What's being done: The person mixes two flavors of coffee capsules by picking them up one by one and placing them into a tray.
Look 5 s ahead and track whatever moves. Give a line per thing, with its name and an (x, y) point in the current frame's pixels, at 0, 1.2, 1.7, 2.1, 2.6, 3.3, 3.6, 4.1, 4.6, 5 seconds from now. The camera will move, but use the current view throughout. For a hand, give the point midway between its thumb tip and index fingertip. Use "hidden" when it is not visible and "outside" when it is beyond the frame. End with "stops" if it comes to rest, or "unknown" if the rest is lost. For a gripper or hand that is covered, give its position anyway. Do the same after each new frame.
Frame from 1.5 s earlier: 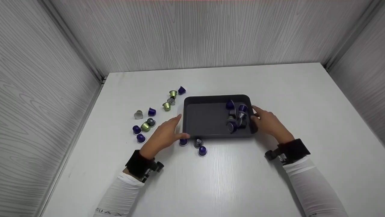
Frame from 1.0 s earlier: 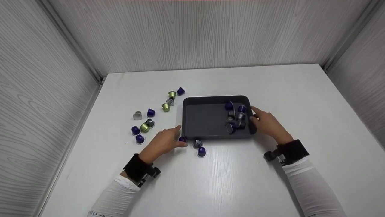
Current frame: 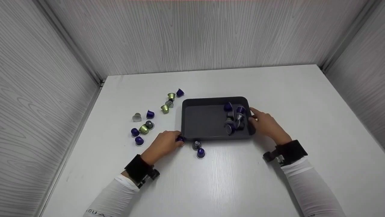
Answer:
purple coffee capsule: (180, 139) (177, 117) (192, 109) (202, 107) (213, 107) (218, 113) (217, 117) stops
left hand: (180, 139) (176, 114) (191, 105) (201, 103) (210, 104) (214, 109) (215, 109) (217, 104) (220, 107) (219, 120)

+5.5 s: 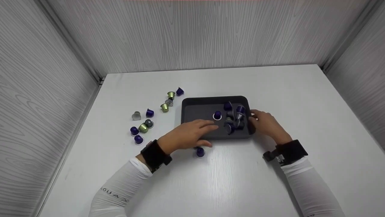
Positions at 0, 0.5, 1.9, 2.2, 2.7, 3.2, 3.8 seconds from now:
purple coffee capsule: (200, 153) (200, 153) (201, 155) (201, 155) (204, 149) (208, 130) (211, 110)
left hand: (212, 133) (206, 143) (200, 153) (200, 153) (203, 148) (208, 129) (209, 109)

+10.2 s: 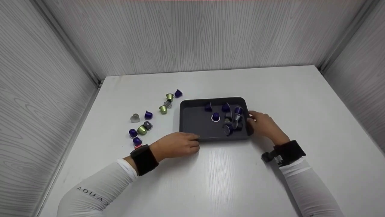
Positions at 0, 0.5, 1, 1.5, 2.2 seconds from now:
dark gray coffee capsule: hidden hidden (204, 138) (204, 123) (207, 109)
left hand: (190, 143) (195, 143) (198, 134) (201, 121) (204, 106)

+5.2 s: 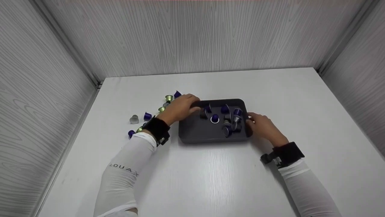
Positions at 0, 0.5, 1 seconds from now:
left hand: (197, 102) (182, 96) (160, 98)

